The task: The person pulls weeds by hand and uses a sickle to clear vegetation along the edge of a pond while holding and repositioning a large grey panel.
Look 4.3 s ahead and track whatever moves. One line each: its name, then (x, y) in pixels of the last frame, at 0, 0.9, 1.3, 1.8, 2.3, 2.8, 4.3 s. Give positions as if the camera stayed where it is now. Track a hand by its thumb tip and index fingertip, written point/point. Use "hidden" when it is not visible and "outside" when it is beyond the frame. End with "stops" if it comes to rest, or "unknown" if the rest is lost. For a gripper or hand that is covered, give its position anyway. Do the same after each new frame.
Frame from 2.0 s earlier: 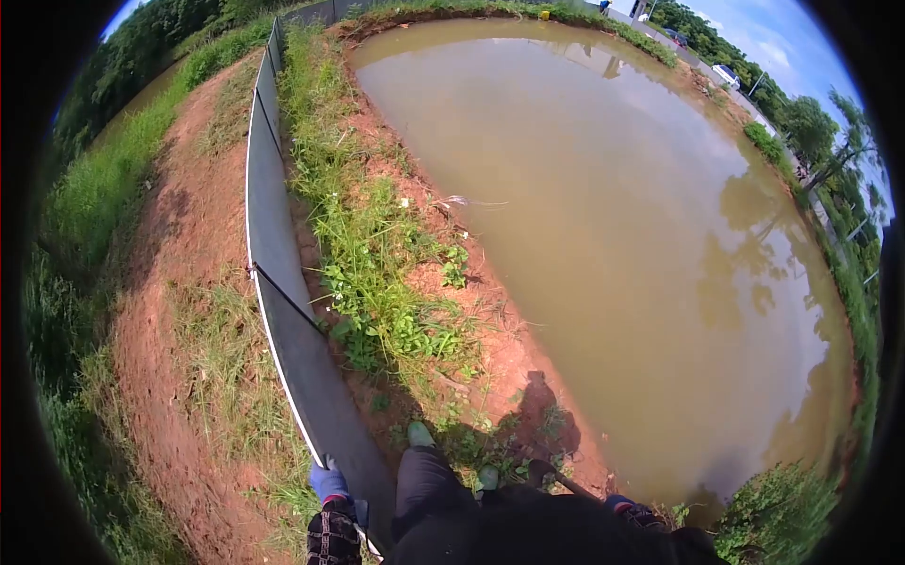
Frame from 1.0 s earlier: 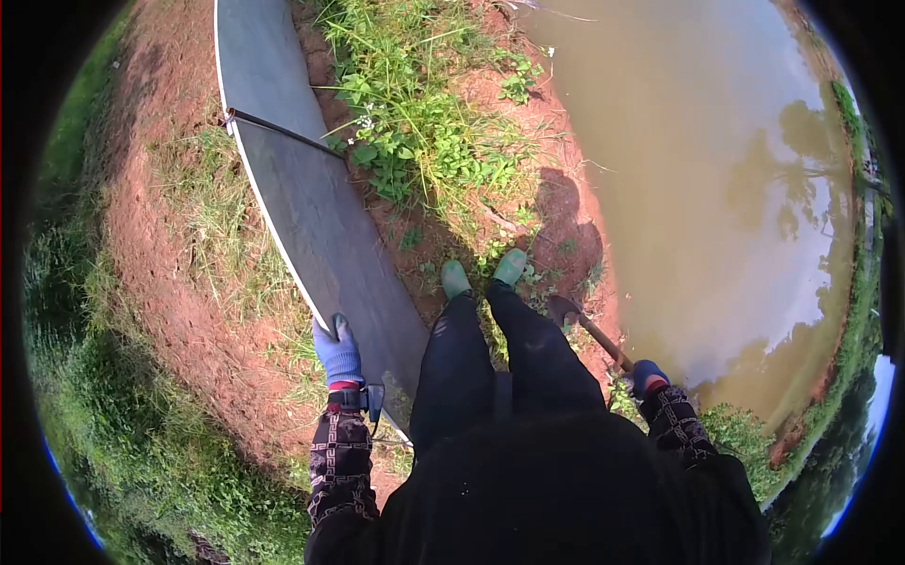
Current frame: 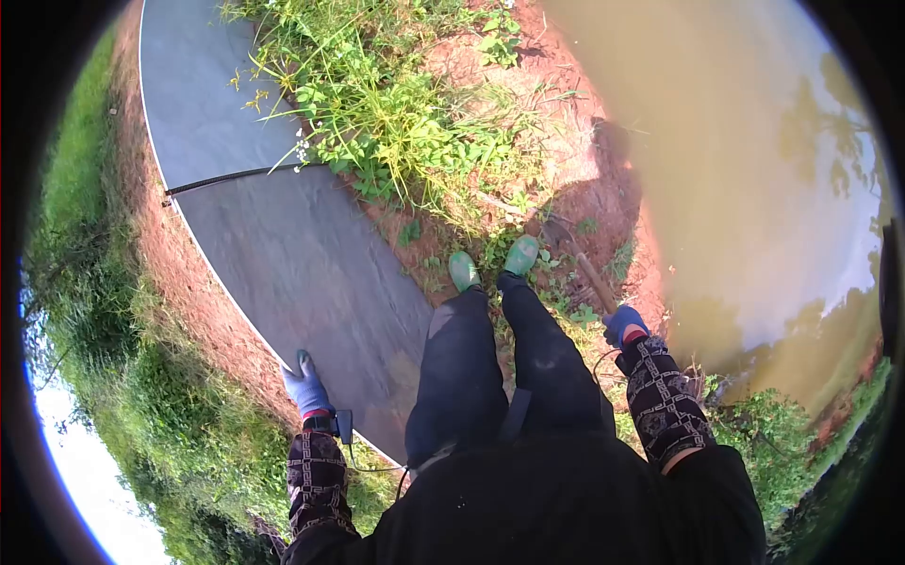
sickle with wooden handle: (587, 268) (584, 267) (581, 263) (577, 264) (579, 268) (580, 262) (594, 195)
left hand: (305, 356)/(291, 350) (347, 327)/(328, 335) (496, 202)/(497, 199) (496, 181)/(494, 173) (539, 180)/(535, 180) (500, 153)/(496, 154) (466, 107)/(458, 115)
right hand: (603, 319)/(610, 326) (599, 306)/(602, 314) (601, 307)/(608, 312) (599, 312)/(607, 316) (601, 314)/(607, 319) (603, 305)/(610, 308) (595, 248)/(600, 256)

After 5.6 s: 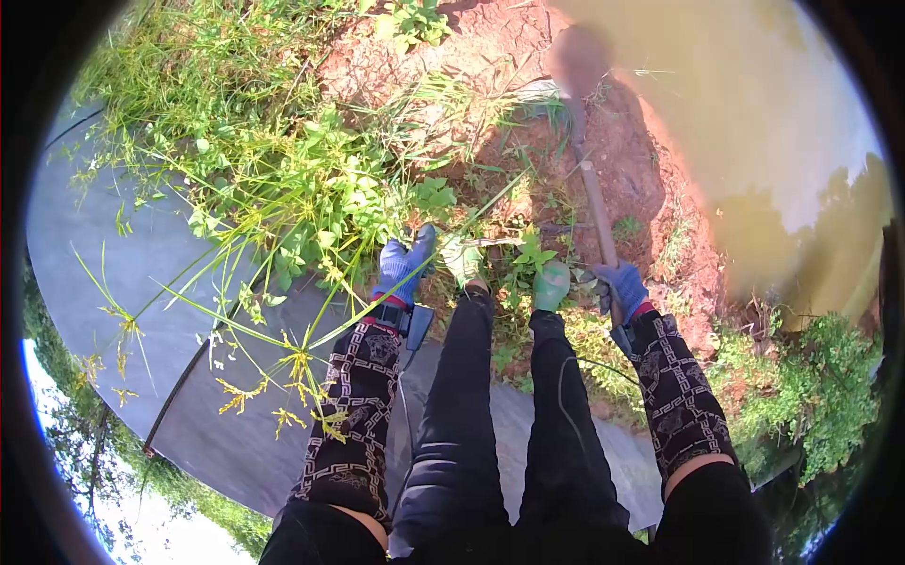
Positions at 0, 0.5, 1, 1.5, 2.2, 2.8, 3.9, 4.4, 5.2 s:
sickle with wooden handle: (591, 184) (559, 193) (548, 193) (581, 155) (468, 165) (480, 193) (557, 236) (551, 248) (549, 219)
bunch of grass and weeds: (450, 116) (450, 116) (467, 137) (385, 158) (366, 152) (356, 156) (164, 483) hidden hidden
left hand: (429, 233)/(424, 240) (450, 231)/(433, 234) (500, 148)/(482, 140) (402, 192)/(397, 188) (378, 165)/(367, 170) (375, 178)/(364, 181) (193, 503)/(184, 493) (349, 449)/(341, 428) (395, 145)/(374, 126)
right hand: (593, 262)/(594, 270) (568, 282)/(570, 293) (558, 288)/(557, 295) (576, 262)/(578, 271) (500, 243)/(511, 241) (524, 281)/(535, 278) (588, 339)/(594, 343) (578, 332)/(586, 328) (584, 311)/(595, 312)

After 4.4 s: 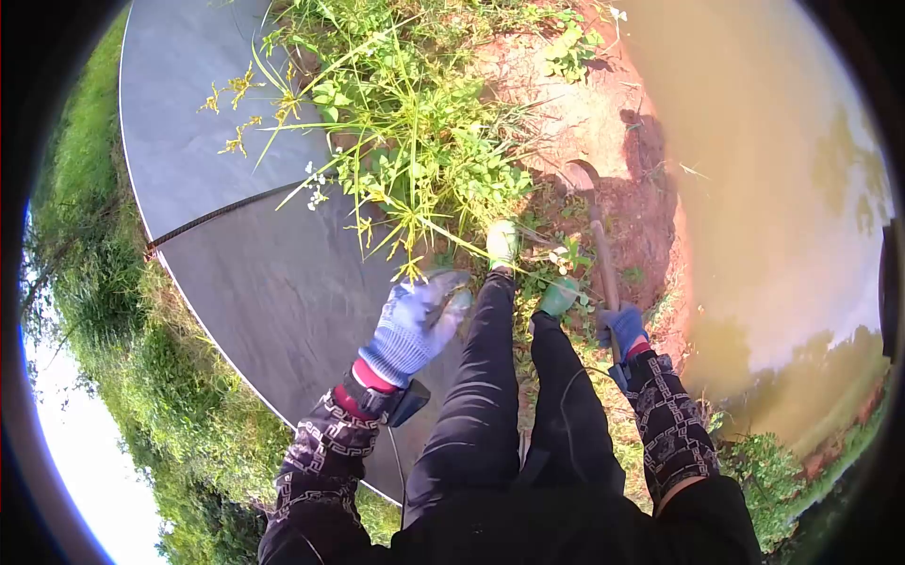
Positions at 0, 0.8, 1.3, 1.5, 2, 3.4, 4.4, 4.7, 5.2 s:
sickle with wooden handle: (602, 247) (597, 235) (598, 232) (598, 231) (601, 230) (518, 136) (521, 176) (517, 174) (532, 108)
small tuft of grass: hidden (516, 120) (492, 108) (543, 132) hidden hidden hidden hidden hidden
bunch of tall sedge and leafy weeds: (403, 148) (403, 148) (403, 148) (403, 148) (403, 148) (418, 138) (428, 159) (438, 149) (433, 160)
left hand: (453, 303)/(458, 282) (512, 133)/(502, 111) (485, 114)/(488, 107) (547, 143)/(543, 137) (370, 110)/(413, 89) (452, 152)/(436, 150) (459, 162)/(446, 168) (471, 156)/(455, 156) (457, 169)/(451, 172)
right hand: (600, 312)/(604, 312) (602, 305)/(607, 311) (606, 303)/(611, 306) (605, 303)/(610, 305) (611, 301)/(616, 302) (535, 198)/(543, 201) (541, 233)/(548, 233) (536, 234)/(543, 235) (534, 177)/(541, 178)

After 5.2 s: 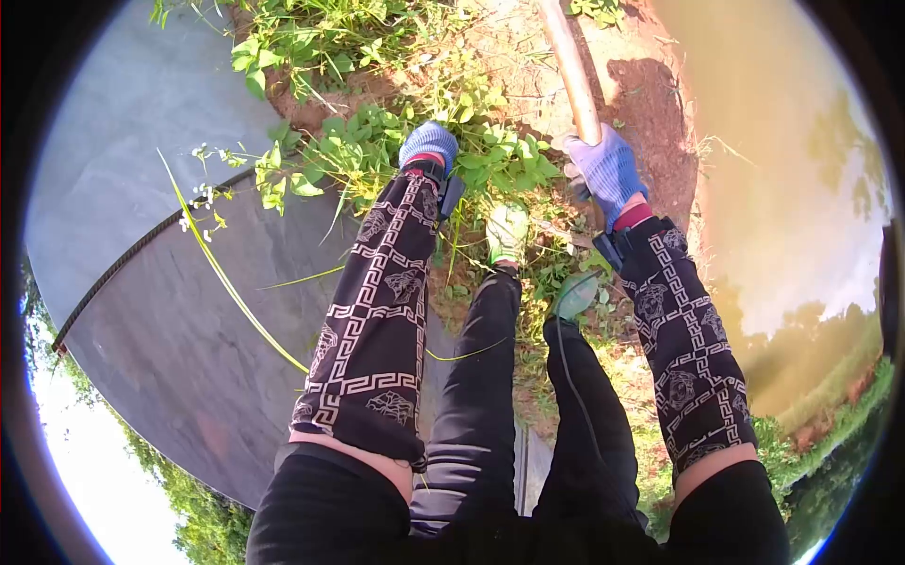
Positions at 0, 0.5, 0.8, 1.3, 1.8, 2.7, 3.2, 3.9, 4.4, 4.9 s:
sickle with wooden handle: (566, 54) (538, 148) (594, 85) (719, 238) (688, 250) (640, 244) (665, 248) (675, 235) (650, 234) (459, 109)
bunch of tall sedge and leafy weeds: (410, 130) (397, 155) (400, 156) (300, 210) (279, 289) (342, 197) (395, 253) (429, 129) (342, 146) (344, 169)
left hand: (446, 139)/(437, 143) (418, 188)/(400, 183) (414, 199)/(394, 183) (327, 273)/(315, 255) (308, 367)/(281, 351) (332, 253)/(325, 236) (382, 293)/(379, 293) (458, 165)/(453, 163) (389, 143)/(381, 122) (389, 154)/(385, 154)
right hand: (568, 159)/(575, 159) (566, 249)/(577, 247) (606, 215)/(615, 212) (755, 321)/(757, 316) (722, 285)/(723, 281) (694, 280)/(698, 276) (711, 285)/(714, 276) (729, 265)/(733, 266) (723, 313)/(728, 309) (485, 191)/(500, 193)

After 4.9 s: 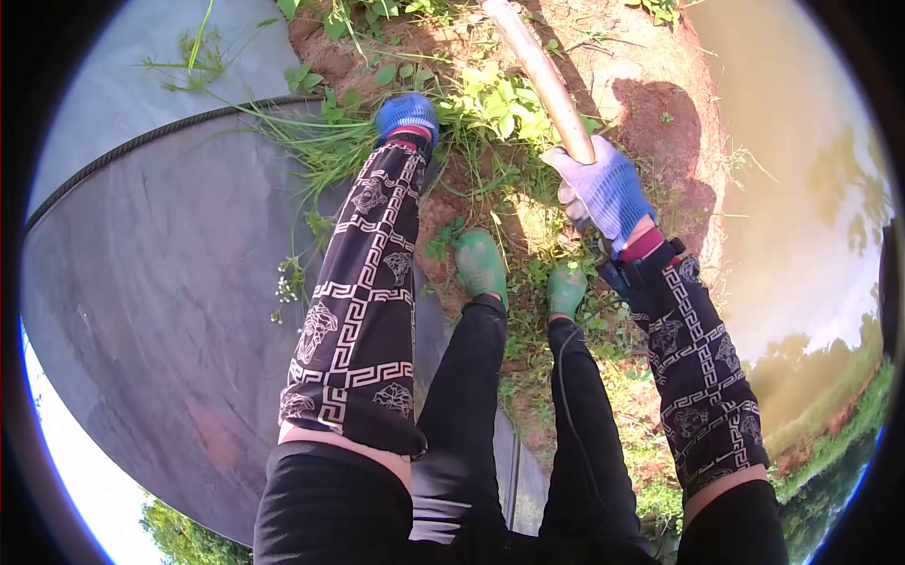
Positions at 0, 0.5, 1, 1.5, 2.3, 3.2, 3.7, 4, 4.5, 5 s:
sickle with wooden handle: (532, 59) (524, 63) (543, 111) (584, 193) (496, 63) (596, 79) (787, 281) (764, 342) (696, 331) (650, 280)
bunch of tall sedge and leafy weeds: (361, 130) (372, 139) (424, 160) (451, 176) (423, 116) (511, 223) (120, 434) (94, 452) hidden hidden
left hand: (421, 113)/(415, 113) (427, 119)/(421, 121) (466, 169)/(453, 165) (478, 194)/(476, 188) (424, 138)/(416, 139) (505, 255)/(495, 235) (203, 506)/(183, 480) (135, 476)/(116, 482) (189, 498)/(142, 468) (166, 443)/(150, 418)
right hand: (552, 156)/(564, 164) (567, 178)/(581, 181) (593, 235)/(601, 231) (637, 283)/(645, 281) (515, 147)/(533, 152) (633, 267)/(645, 269) (726, 421)/(728, 412) (706, 449)/(706, 446) (682, 447)/(691, 439) (668, 401)/(675, 392)

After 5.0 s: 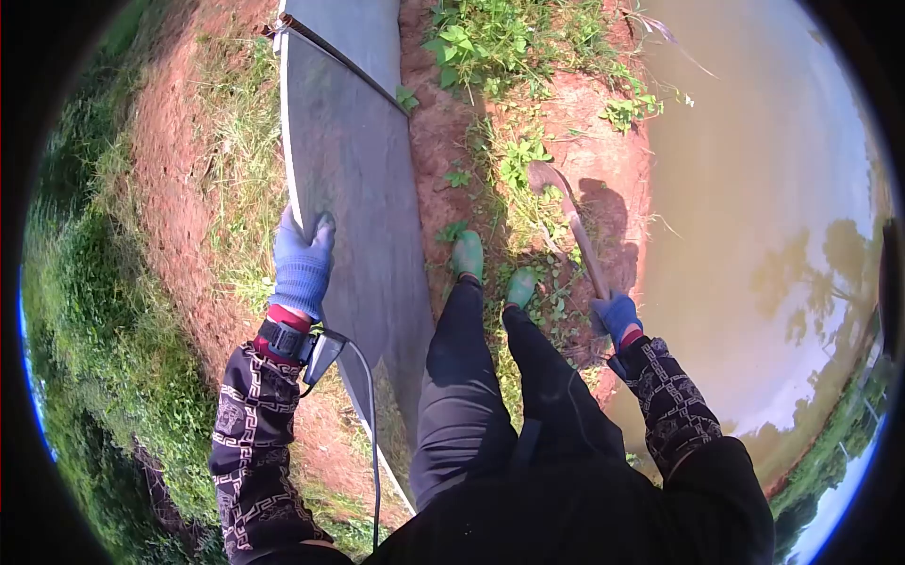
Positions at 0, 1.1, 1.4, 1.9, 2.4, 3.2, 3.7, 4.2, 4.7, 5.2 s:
sickle with wooden handle: (581, 237) (618, 243) (578, 103) (565, 179) (574, 201) (574, 196) (551, 110) (645, 234) (514, 172) (566, 103)
right hand: (594, 303)/(597, 304) (641, 291)/(646, 295) (598, 179)/(606, 184) (588, 231)/(592, 237) (587, 249)/(592, 256) (589, 251)/(593, 259) (566, 181)/(571, 189) (658, 298)/(660, 304) (531, 216)/(534, 223) (553, 170)/(553, 178)

